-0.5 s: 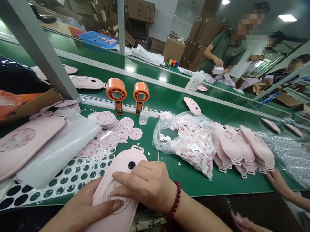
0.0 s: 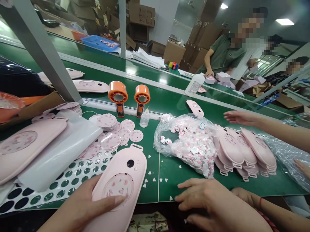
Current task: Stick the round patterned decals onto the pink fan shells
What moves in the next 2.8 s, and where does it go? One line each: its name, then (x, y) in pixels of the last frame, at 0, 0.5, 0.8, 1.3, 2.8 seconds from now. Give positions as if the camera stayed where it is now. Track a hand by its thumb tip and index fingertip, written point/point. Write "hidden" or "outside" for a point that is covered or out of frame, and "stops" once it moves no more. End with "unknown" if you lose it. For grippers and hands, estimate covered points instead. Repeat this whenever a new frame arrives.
pink oval fan shell with round patterned decal: (121, 203) (122, 210) (118, 211) (121, 213) (124, 216)
right hand: (181, 215)/(174, 216) (128, 209)/(118, 170) (127, 218)/(121, 170) (132, 224)/(127, 167) (134, 220)/(130, 176)

